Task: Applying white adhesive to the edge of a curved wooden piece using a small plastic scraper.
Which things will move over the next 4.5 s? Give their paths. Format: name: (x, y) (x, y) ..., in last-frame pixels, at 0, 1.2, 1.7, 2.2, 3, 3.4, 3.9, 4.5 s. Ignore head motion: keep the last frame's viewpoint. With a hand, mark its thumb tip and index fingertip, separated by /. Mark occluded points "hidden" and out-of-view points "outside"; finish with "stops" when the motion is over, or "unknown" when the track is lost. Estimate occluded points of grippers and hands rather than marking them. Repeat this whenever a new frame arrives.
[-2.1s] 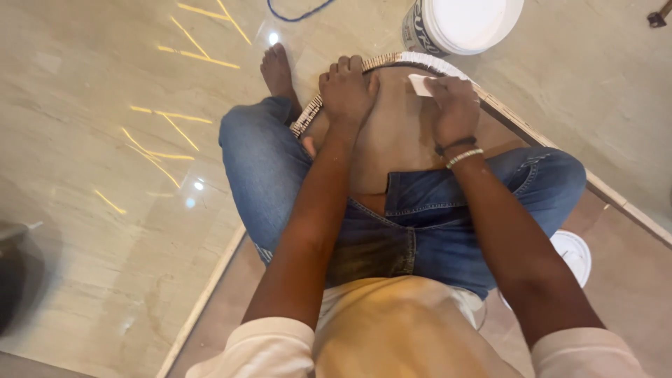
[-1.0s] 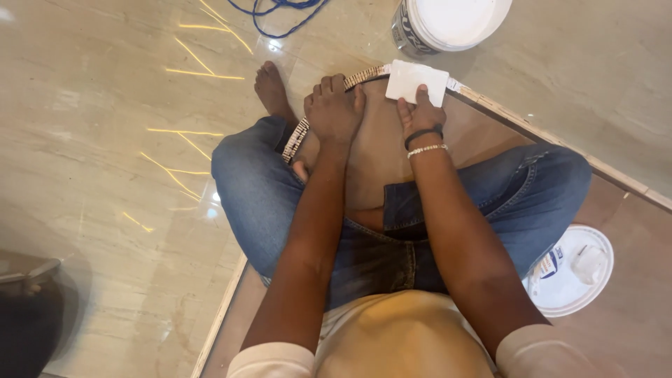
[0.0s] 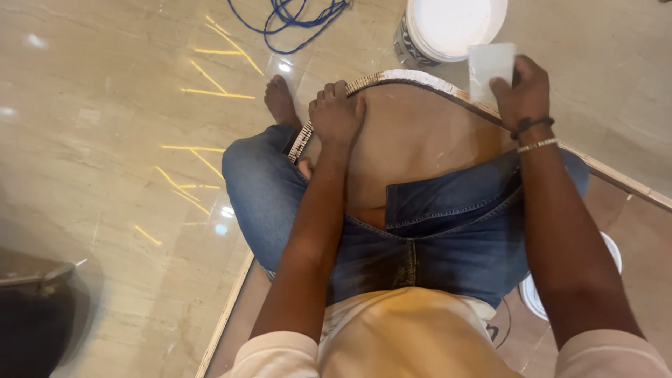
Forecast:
small white plastic scraper: (491, 71) (433, 76) (442, 97) (412, 102) (406, 94) (405, 95) (407, 100) (451, 93)
left hand: (361, 97)/(343, 85) (363, 86)/(347, 77) (361, 85)/(346, 80) (344, 92)/(324, 88) (326, 99)/(302, 96) (328, 103)/(302, 94) (333, 105)/(303, 98) (349, 105)/(324, 95)
right hand: (495, 81)/(498, 68) (455, 79)/(441, 70) (458, 110)/(448, 99) (422, 103)/(417, 96) (412, 99)/(405, 90) (410, 99)/(406, 91) (410, 104)/(405, 96) (441, 108)/(446, 93)

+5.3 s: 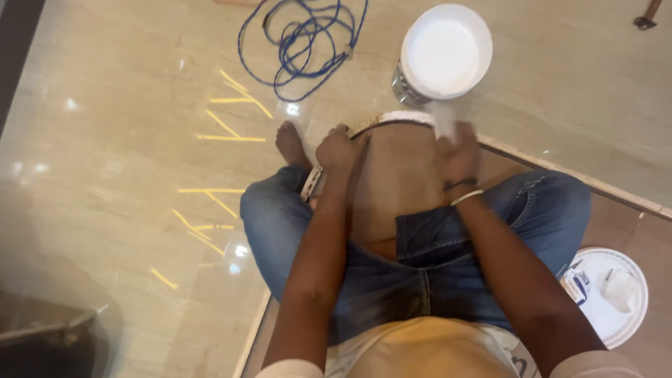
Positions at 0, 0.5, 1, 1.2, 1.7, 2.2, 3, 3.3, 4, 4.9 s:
small white plastic scraper: (445, 122) (460, 129) (382, 114) (407, 109) (391, 130) (416, 108) (474, 135) (467, 129) (465, 130) (453, 124)
right hand: (444, 138)/(451, 126) (463, 124)/(464, 121) (388, 128)/(389, 120) (412, 131)/(410, 106) (400, 139)/(392, 119) (418, 121)/(422, 109) (474, 143)/(479, 140) (470, 135)/(476, 138) (469, 137)/(477, 131) (456, 129)/(462, 125)

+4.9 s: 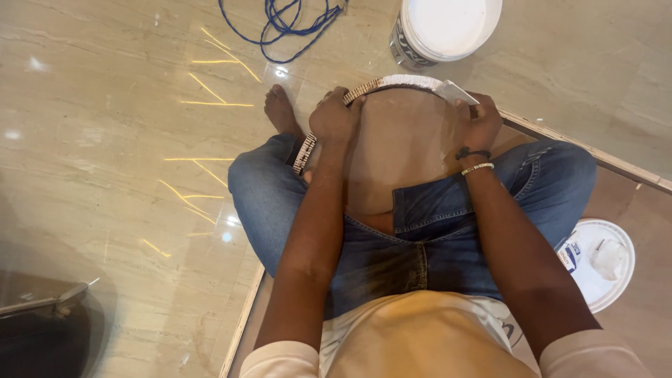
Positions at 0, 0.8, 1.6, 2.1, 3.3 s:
small white plastic scraper: (457, 94) (405, 88) (408, 105) (393, 108) (387, 112)
left hand: (363, 97)/(346, 92) (363, 94)/(346, 94) (336, 97)/(324, 90) (303, 102)/(283, 101) (309, 106)/(291, 111)
right hand: (460, 100)/(467, 95) (415, 108)/(402, 86) (430, 116)/(428, 97) (411, 104)/(403, 98) (391, 113)/(389, 97)

